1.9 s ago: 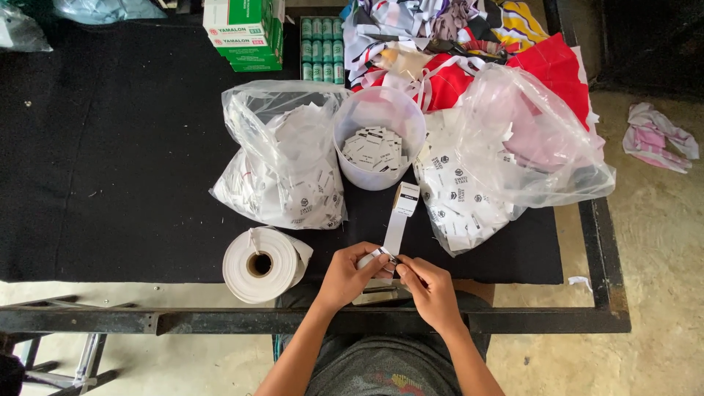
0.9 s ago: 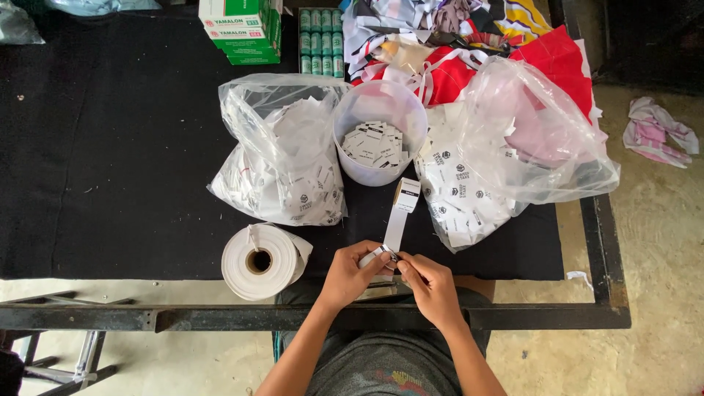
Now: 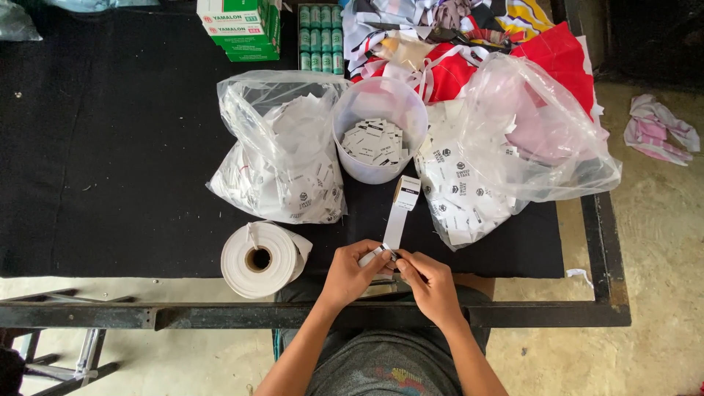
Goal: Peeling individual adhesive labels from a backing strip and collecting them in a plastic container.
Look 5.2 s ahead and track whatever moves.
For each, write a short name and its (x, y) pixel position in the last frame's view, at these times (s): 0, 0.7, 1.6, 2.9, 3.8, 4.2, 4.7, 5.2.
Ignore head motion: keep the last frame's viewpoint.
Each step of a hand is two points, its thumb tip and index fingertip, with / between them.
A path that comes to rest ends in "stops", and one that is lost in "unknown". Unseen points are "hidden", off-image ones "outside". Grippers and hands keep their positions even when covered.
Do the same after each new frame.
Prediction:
red and green thread snips: (400, 260) (400, 260) (400, 260) (401, 260) (402, 259) (416, 258) (419, 264) (433, 255)
cut white printed label piece: (373, 255) (373, 256) (373, 256) (373, 257) (373, 257) (373, 256) (376, 260) (391, 256)
right hand: (400, 266)/(392, 251) (400, 267)/(392, 250) (399, 260)/(391, 251) (401, 266)/(393, 255) (400, 266)/(392, 258) (409, 262)/(402, 249) (397, 262)/(392, 268) (414, 250)/(413, 260)

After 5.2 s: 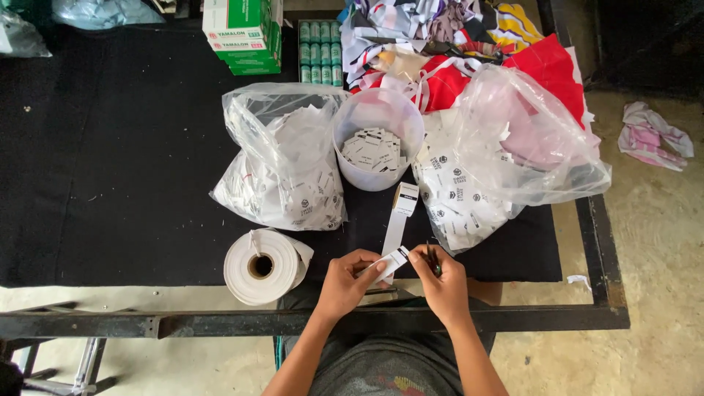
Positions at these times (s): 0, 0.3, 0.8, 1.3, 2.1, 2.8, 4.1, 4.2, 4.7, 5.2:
red and green thread snips: (432, 261) (435, 232) (426, 246) stops
cut white printed label piece: (391, 262) (376, 249) (377, 250) (396, 220) (367, 141) hidden hidden hidden hidden hidden
left hand: (384, 266)/(387, 262) (367, 252)/(370, 254) (369, 256)/(371, 255) (372, 261)/(377, 259) (367, 251)/(373, 259) (349, 255)/(359, 245) (387, 257)/(398, 242) (394, 264)/(400, 259) (391, 273)/(390, 255) (392, 262)/(393, 257)
right hand: (413, 256)/(412, 266) (425, 241)/(436, 219) (416, 251)/(416, 231) (418, 217)/(411, 206) (380, 135)/(365, 138) (387, 298)/(373, 262) (407, 261)/(397, 248) (408, 251)/(399, 245) (399, 240)/(398, 226) (399, 268)/(396, 254)

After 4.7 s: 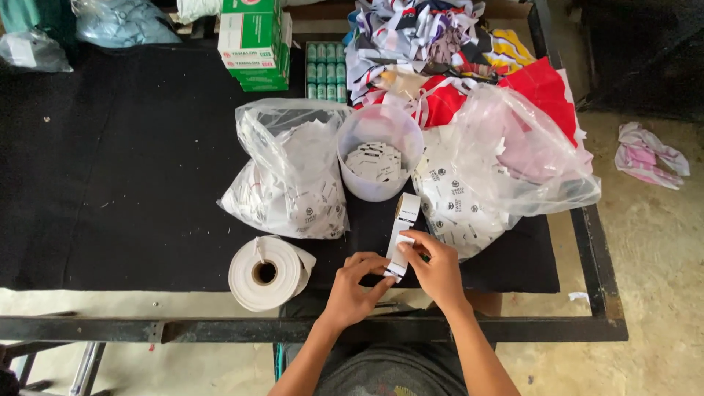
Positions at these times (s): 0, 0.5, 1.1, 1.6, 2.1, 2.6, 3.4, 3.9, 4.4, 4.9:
right hand: (401, 248)/(399, 235) (401, 275)/(397, 262) (399, 274)/(398, 262) (401, 274)/(398, 266) (401, 274)/(399, 266) (402, 275)/(399, 267) (403, 275)/(400, 271) (402, 276)/(401, 273) stops

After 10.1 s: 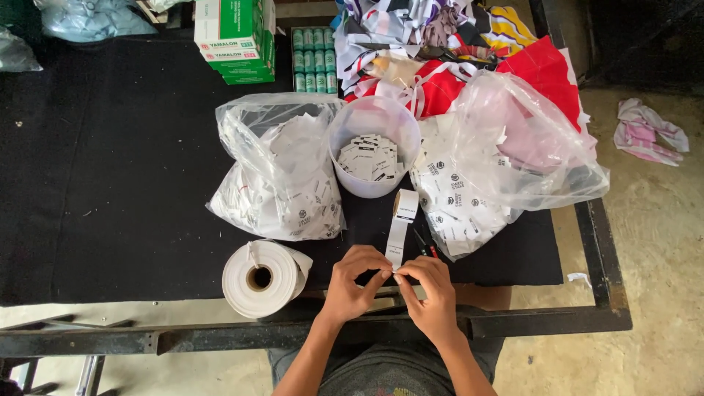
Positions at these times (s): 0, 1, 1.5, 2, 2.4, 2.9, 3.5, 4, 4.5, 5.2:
red and green thread snips: (427, 246) (427, 246) (431, 254) (429, 266) (420, 265) (417, 264) (414, 270) (417, 276) stops
left hand: (390, 271)/(393, 270) (391, 271)/(393, 265) (390, 267)/(395, 264) (387, 255)/(392, 253) (390, 257)/(393, 252) (392, 260)/(394, 260) (401, 272)/(401, 268) (404, 275)/(405, 270) stops
right hand: (397, 279)/(397, 274) (402, 278)/(395, 267) (429, 268)/(433, 262) (424, 273)/(422, 266) (421, 271)/(410, 267) (420, 269)/(411, 262) (421, 272)/(407, 267) (421, 275)/(422, 297) (420, 281)/(407, 282) (420, 282)/(408, 286)

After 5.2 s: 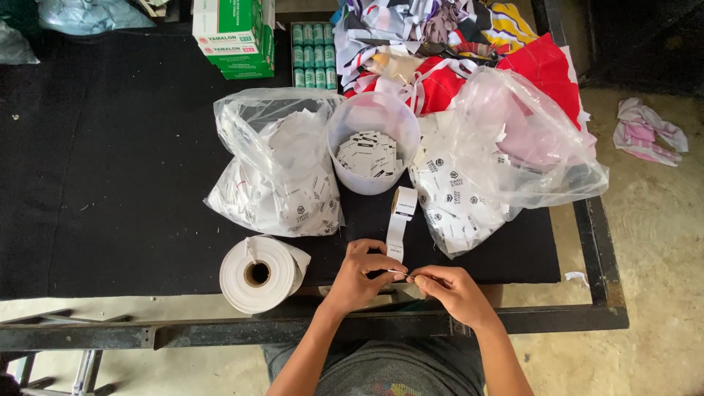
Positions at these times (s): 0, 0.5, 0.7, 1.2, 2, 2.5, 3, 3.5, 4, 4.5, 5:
right hand: (418, 280)/(406, 283) (418, 281)/(406, 283) (416, 282)/(406, 283) (414, 281)/(405, 286) (413, 282)/(403, 285) (412, 281)/(400, 283) (409, 282)/(401, 289) (407, 284)/(403, 294) stops

